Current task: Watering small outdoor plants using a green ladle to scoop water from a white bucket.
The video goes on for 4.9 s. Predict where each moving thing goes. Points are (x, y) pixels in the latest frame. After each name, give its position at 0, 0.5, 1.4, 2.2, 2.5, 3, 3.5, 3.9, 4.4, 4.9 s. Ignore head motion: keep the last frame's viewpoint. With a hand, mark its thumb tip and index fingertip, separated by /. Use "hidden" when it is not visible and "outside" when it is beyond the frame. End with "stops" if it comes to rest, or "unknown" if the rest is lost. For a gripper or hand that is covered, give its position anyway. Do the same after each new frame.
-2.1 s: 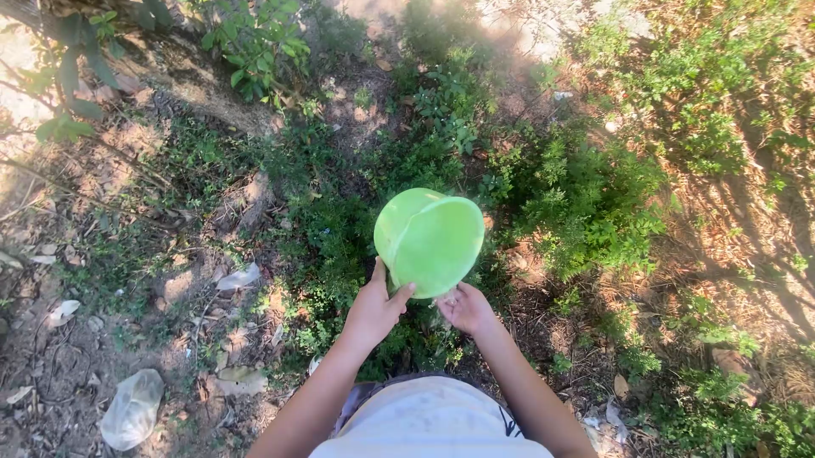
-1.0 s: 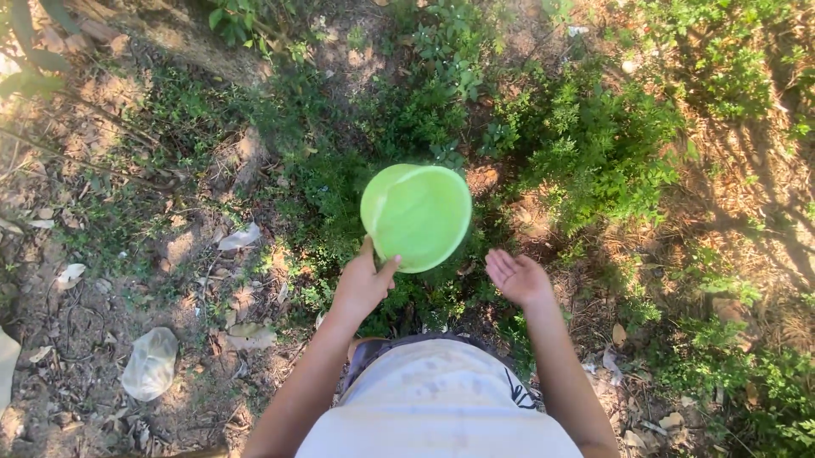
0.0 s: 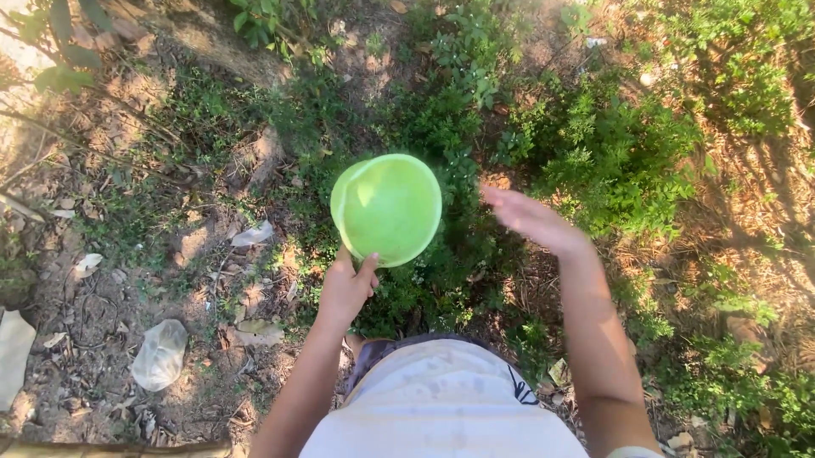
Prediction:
green plastic ladle: (387, 211) (424, 224) (517, 235) (570, 247) (544, 255) (517, 222) (460, 193) (423, 185) (381, 195) (442, 212)
left hand: (377, 256)/(366, 250) (408, 258)/(414, 275) (457, 225)/(484, 220) (388, 187)/(402, 171) (402, 201)/(387, 193) (502, 281)/(511, 283) (452, 254)/(433, 219) (427, 244)/(419, 232) (391, 248)/(385, 250) (430, 264)/(415, 233)
right hand: (500, 210)/(486, 187) (529, 266)/(515, 222) (539, 266)/(591, 215) (622, 269)/(597, 252) (596, 272)/(594, 270) (555, 258)/(540, 243) (530, 268)/(515, 263) (471, 201)/(466, 200) (616, 190)/(559, 176) (554, 262)/(533, 262)

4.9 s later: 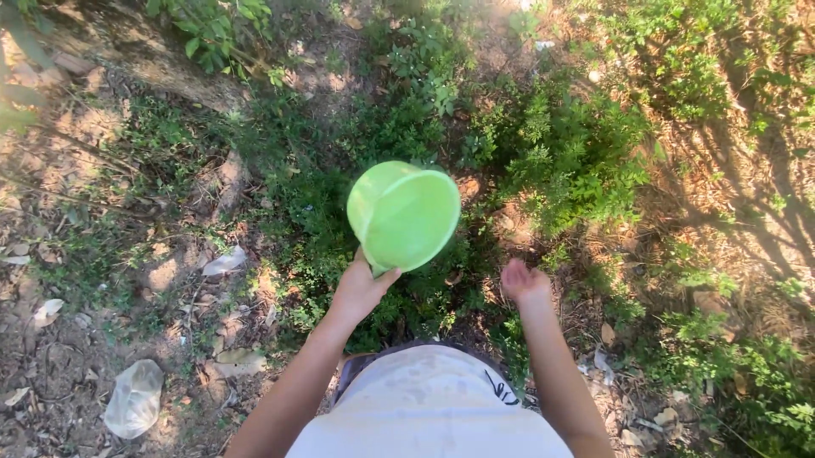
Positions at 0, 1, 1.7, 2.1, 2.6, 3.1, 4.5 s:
green plastic ladle: (404, 218) (388, 225) (447, 237) (476, 222) (498, 221) (537, 243) (398, 192)
left hand: (397, 270)/(380, 240) (392, 274)/(388, 276) (440, 287)/(437, 289) (395, 241)/(429, 250) (422, 232)/(412, 246) (351, 217)/(335, 224) (376, 251)/(376, 259)
right hand: (521, 255)/(501, 257) (566, 226)/(527, 221) (450, 278)/(447, 251) (498, 254)/(536, 209) (518, 257)/(542, 222) (551, 272)/(575, 249) (500, 186)/(461, 177)

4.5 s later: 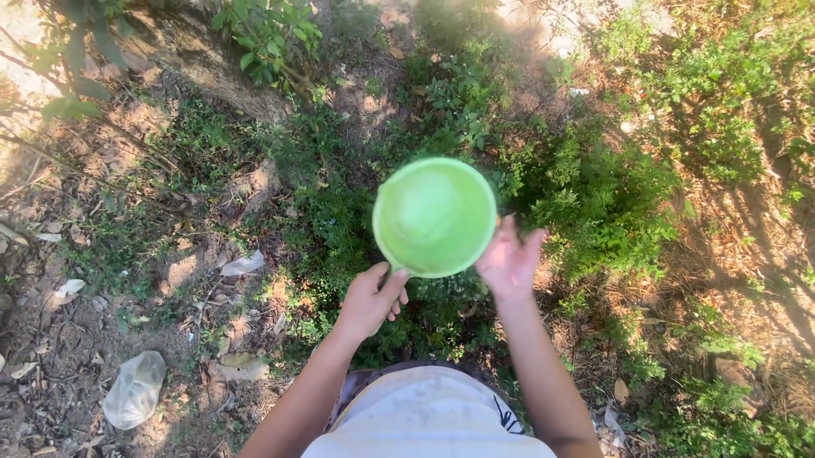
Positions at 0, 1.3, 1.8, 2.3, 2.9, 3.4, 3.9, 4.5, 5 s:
green plastic ladle: (434, 219) (527, 272) (572, 271) (538, 272) (418, 244) (392, 268) (445, 344) (583, 416) outside
left hand: (406, 274)/(404, 282) (443, 273)/(474, 282) (459, 260)/(469, 266) (396, 259)/(392, 264) (386, 271)/(393, 279) (335, 269)/(338, 271) (388, 329)/(384, 330) (538, 398)/(521, 397) (614, 445)/(588, 435)
right hand: (534, 225)/(496, 212) (519, 317)/(593, 281) (541, 311)/(622, 295) (534, 304)/(598, 282) (416, 266)/(443, 255) (401, 308)/(420, 301) (438, 376)/(448, 370) outside/(612, 453) outside

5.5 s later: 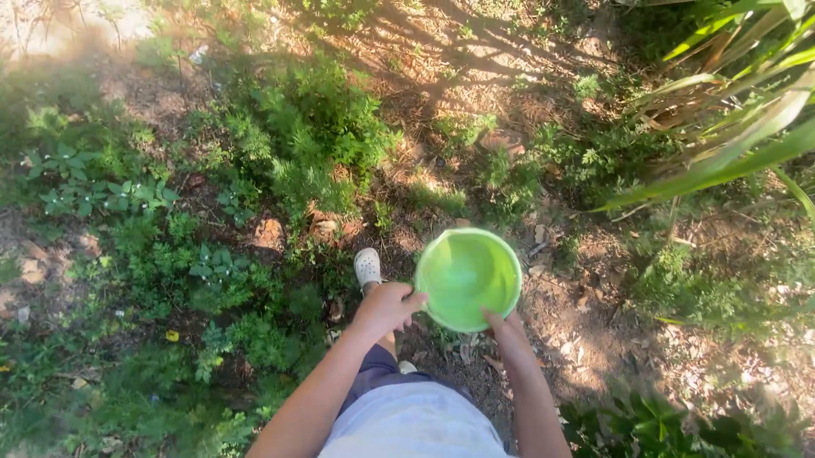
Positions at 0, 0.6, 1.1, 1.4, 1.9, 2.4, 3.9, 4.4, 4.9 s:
green plastic ladle: (467, 280) (407, 95) (418, 18) outside outside outside outside outside outside
left hand: (426, 294)/(415, 309) (363, 107)/(356, 127) (380, 20)/(365, 39) outside outside outside outside outside outside
right hand: (485, 312)/(490, 303) (424, 118)/(437, 106) (435, 44)/(445, 34) outside outside outside outside outside outside

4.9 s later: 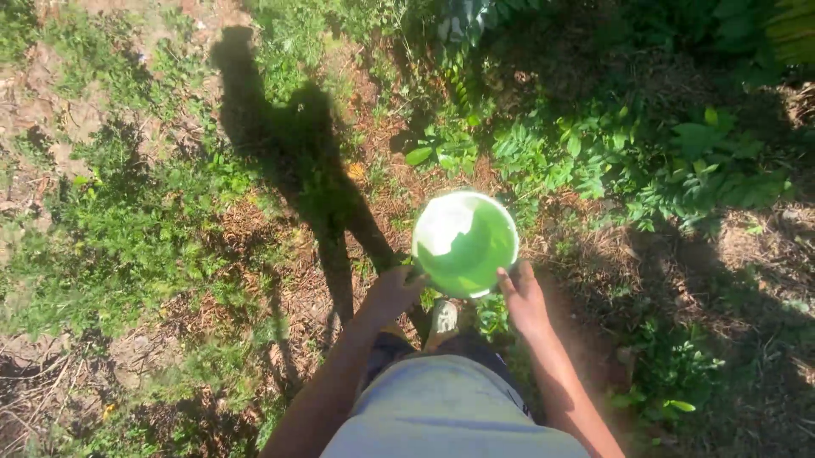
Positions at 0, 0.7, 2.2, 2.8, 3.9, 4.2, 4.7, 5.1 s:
green plastic ladle: (465, 246) (474, 28) outside outside outside outside outside outside
left hand: (428, 280)/(419, 287) (433, 43)/(432, 56) outside outside (453, 14)/(450, 20) outside outside outside
right hand: (502, 268)/(520, 255) (508, 56)/(519, 55) outside outside outside outside outside outside

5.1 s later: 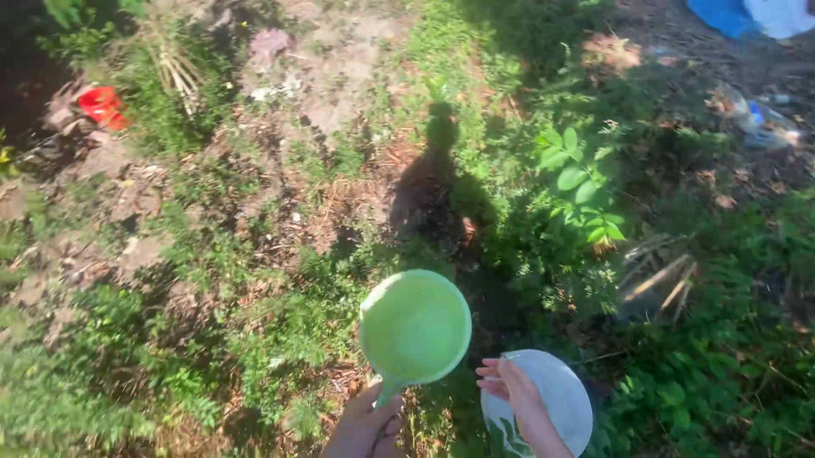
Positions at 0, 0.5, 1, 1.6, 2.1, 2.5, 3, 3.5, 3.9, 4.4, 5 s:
green plastic ladle: (414, 329) (215, 341) outside outside outside outside outside outside outside outside outside
left hand: (399, 403)/(404, 392) (214, 410)/(201, 381) outside outside outside outside outside outside outside outside outside
right hand: (505, 364)/(486, 366) (336, 311)/(323, 323) (120, 346)/(118, 357) (27, 422)/(22, 376) outside outside outside outside outside outside outside

